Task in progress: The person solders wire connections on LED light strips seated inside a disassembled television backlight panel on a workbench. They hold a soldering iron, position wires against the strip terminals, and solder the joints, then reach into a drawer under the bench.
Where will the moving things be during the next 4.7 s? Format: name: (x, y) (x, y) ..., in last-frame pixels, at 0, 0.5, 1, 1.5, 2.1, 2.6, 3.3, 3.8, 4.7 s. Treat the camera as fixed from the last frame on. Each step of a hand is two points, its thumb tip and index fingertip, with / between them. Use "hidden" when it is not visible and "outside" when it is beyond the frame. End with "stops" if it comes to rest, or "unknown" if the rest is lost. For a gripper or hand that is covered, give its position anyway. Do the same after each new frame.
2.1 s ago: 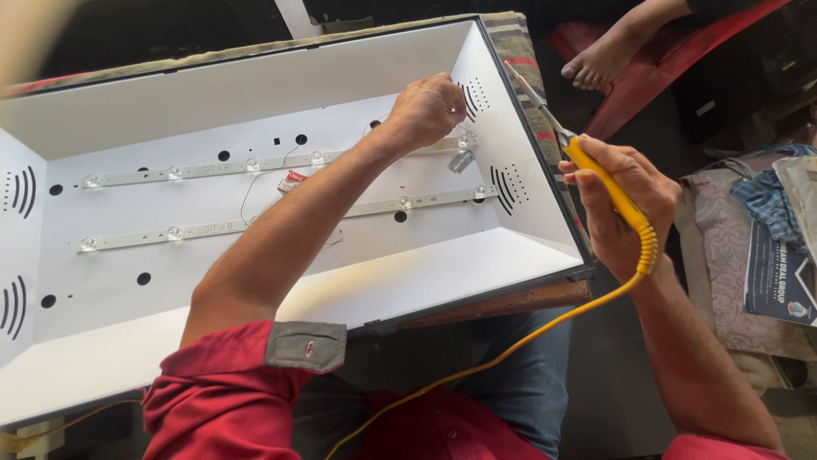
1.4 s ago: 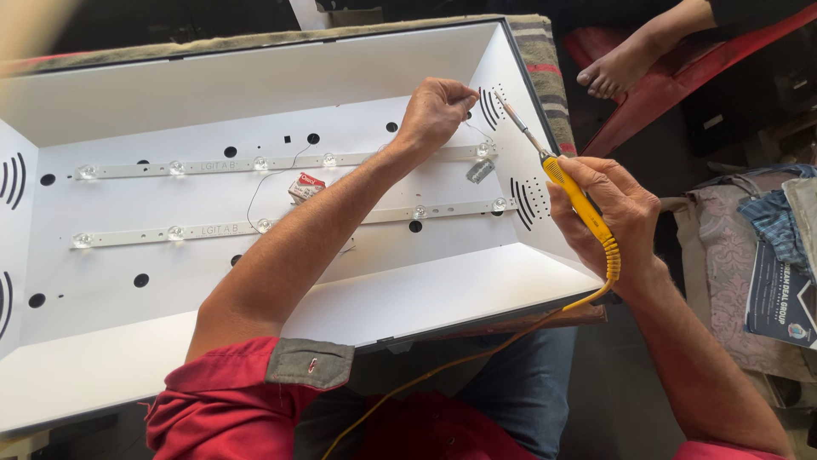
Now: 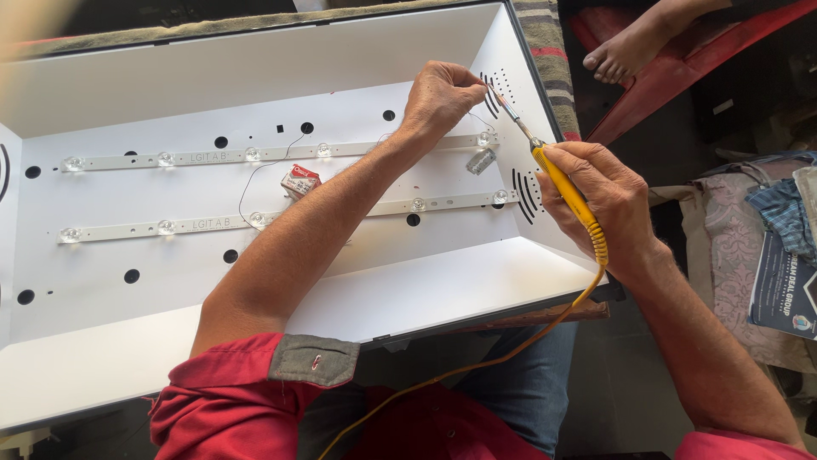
yellow soldering iron: (546, 158) (545, 159) (563, 148) (525, 50) (513, 51) (530, 45) (544, 40) (534, 39) (521, 27)
left hand: (482, 91)/(486, 89) (481, 90)/(485, 89) (482, 89)/(486, 88) (488, 86)/(491, 85) (487, 85)/(492, 85) (492, 88)/(500, 88) (500, 84)/(502, 87) (502, 84)/(504, 83) (488, 71)/(488, 75)
right hand: (540, 177)/(548, 151) (538, 178)/(544, 151) (548, 161)/(558, 133) (502, 92)/(501, 71) (491, 87)/(494, 74) (502, 89)/(518, 77) (522, 82)/(517, 63) (508, 82)/(509, 76) (497, 77)/(497, 71)

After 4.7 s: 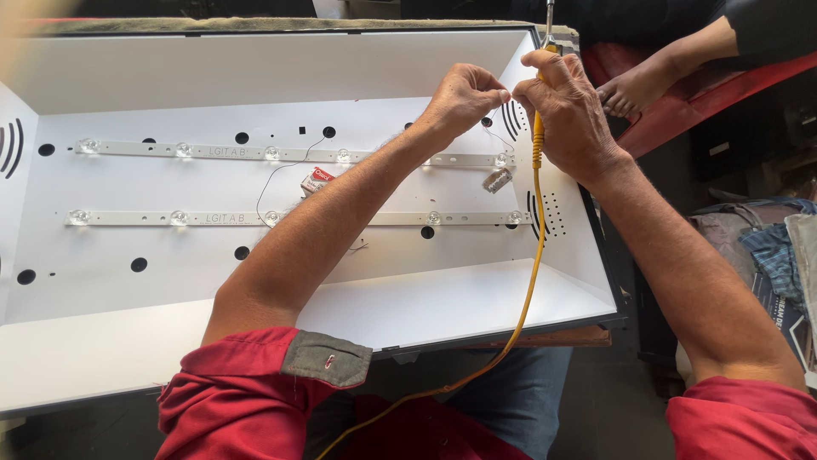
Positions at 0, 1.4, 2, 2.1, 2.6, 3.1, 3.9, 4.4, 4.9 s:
yellow soldering iron: (548, 54) (565, 48) (552, 47) (553, 47) (547, 48) (561, 42) (541, 37) (545, 38) (549, 42)
right hand: (519, 100)/(520, 94) (531, 87)/(533, 80) (518, 98)/(518, 87) (519, 98)/(520, 87) (518, 99)/(521, 93) (529, 81)/(529, 73) (512, 86)/(517, 81) (514, 76)/(528, 79) (524, 92)/(513, 78)

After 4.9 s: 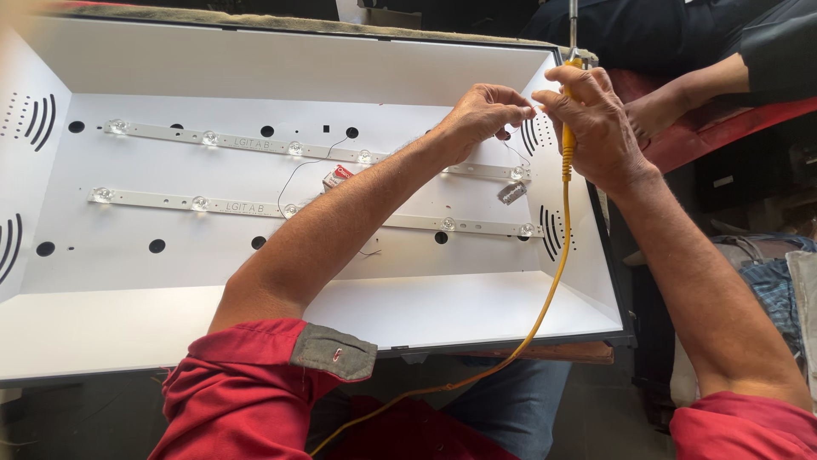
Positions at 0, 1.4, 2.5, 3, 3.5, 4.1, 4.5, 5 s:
yellow soldering iron: (572, 68) (565, 81) (565, 82) (565, 96) (555, 120) (565, 122) (557, 114) (557, 123)
thin red wire: (508, 143) (510, 145) (509, 146) (509, 152) (506, 163) (504, 160) stops
left hand: (530, 112)/(530, 113) (532, 118)/(532, 122) (535, 118)/(532, 118) (532, 118)/(531, 122) (538, 130)/(532, 133) (525, 130)/(524, 131) (523, 133)/(525, 135) (521, 130)/(519, 132)
right hand: (543, 113)/(534, 99) (549, 126)/(541, 110) (540, 105)/(551, 111) (542, 124)/(538, 110) (542, 130)/(545, 137) (545, 135)/(540, 125) (539, 140)/(531, 134) (543, 132)/(544, 133)

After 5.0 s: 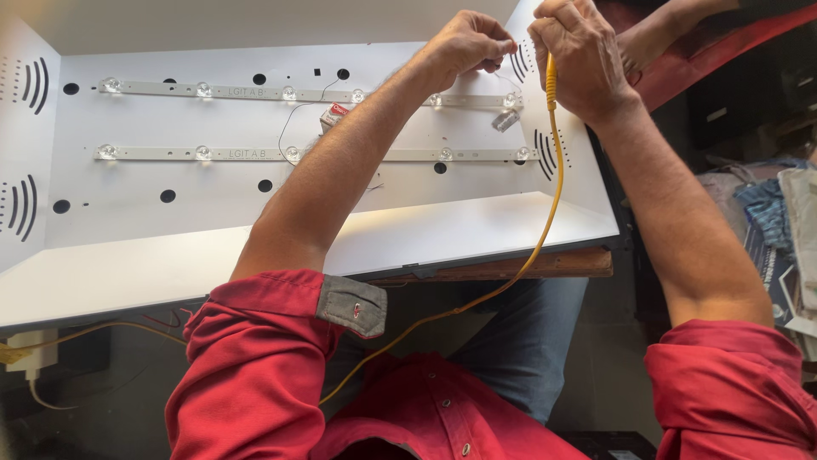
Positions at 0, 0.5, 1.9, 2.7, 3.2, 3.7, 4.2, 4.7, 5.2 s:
yellow soldering iron: (550, 23) (589, 23) (646, 77) (669, 71) (654, 77) (635, 70) (625, 69) (617, 67) (619, 66)
thin red wire: (495, 74) (473, 76) (473, 76) (502, 77) (507, 84) (501, 75) stops
small red and white box: (333, 116) hidden (406, 51) (475, 71) (471, 76) (463, 79) (454, 78) stops
left hand: (516, 44)/(513, 48) (504, 40)/(498, 26) (416, 53)/(423, 50) (513, 78)/(502, 86) (502, 87)/(491, 91) (492, 60)/(481, 65) (492, 53)/(477, 57) stops
right hand: (537, 34)/(539, 35) (570, 24)/outside (647, 93)/(656, 70) (729, 60)/(717, 50) (716, 56)/(698, 46) (689, 38)/(669, 46) (679, 47)/(649, 57) (670, 47)/(649, 51) (671, 47)/(651, 51)

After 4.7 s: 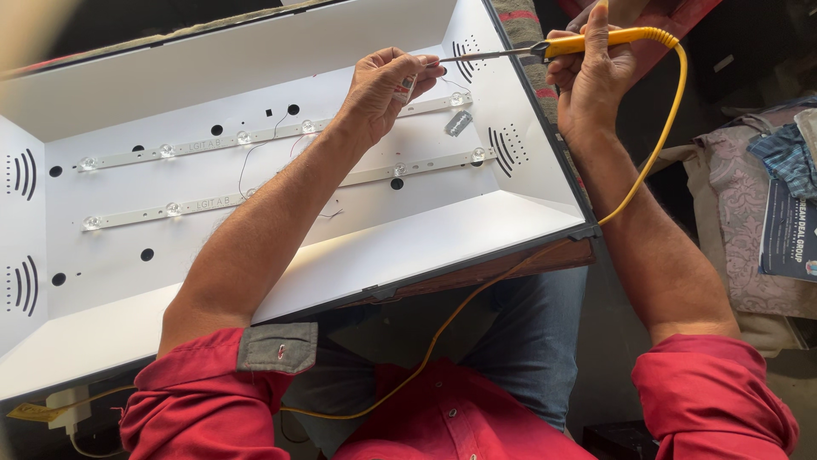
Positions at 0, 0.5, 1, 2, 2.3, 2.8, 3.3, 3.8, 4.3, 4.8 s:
yellow soldering iron: (558, 47) (559, 46) (559, 45) (575, 39) (626, 23) (649, 26) (642, 37) (599, 62) (522, 97) (503, 92)
thin red wire: (442, 78) (444, 77) (444, 77) (443, 79) (441, 83) (441, 83) (458, 84) (451, 81) (446, 75) (447, 70)
small red and white box: (403, 88) (405, 87) (405, 87) (403, 89) (403, 116) (417, 147) stops
left hand: (426, 61)/(415, 65) (427, 62)/(417, 65) (427, 61)/(417, 65) (421, 62)/(412, 69) (427, 112)/(415, 115) (439, 61)/(439, 64) (466, 85)/(464, 79) (460, 86)/(456, 84) (445, 45)/(450, 46) (449, 40)/(452, 43)
right hand: (604, 17)/(589, 24) (604, 17)/(590, 24) (604, 17)/(590, 24) (626, 7)/(608, 17) outside/(654, 11) (728, 4)/(697, 7) (702, 27)/(683, 28) (629, 61)/(624, 63) (522, 116)/(519, 104) (503, 121)/(498, 106)

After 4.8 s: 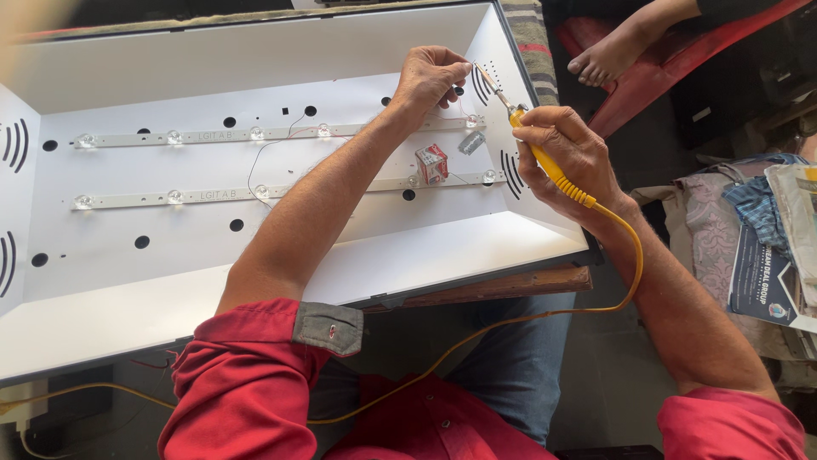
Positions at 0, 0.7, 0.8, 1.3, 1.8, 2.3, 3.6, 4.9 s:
yellow soldering iron: (522, 123) (521, 122) (521, 122) (520, 121) (520, 121) (519, 28) (550, 16) (543, 17)
thin red wire: (461, 93) (461, 95) (461, 95) (460, 94) (460, 94) (462, 94) (470, 99) (412, 123)
left hand: (466, 66)/(468, 69) (469, 67)/(469, 69) (468, 67)/(469, 69) (466, 68)/(468, 68) (467, 69)/(468, 69) (466, 67)/(470, 63) (473, 60)/(477, 61) (317, 50)/(318, 59)
right hand: (518, 150)/(517, 135) (516, 149)/(515, 133) (515, 148)/(516, 132) (513, 147)/(515, 132) (513, 148)/(515, 132) (501, 72)/(493, 53) (518, 54)/(530, 35) (513, 56)/(518, 57)

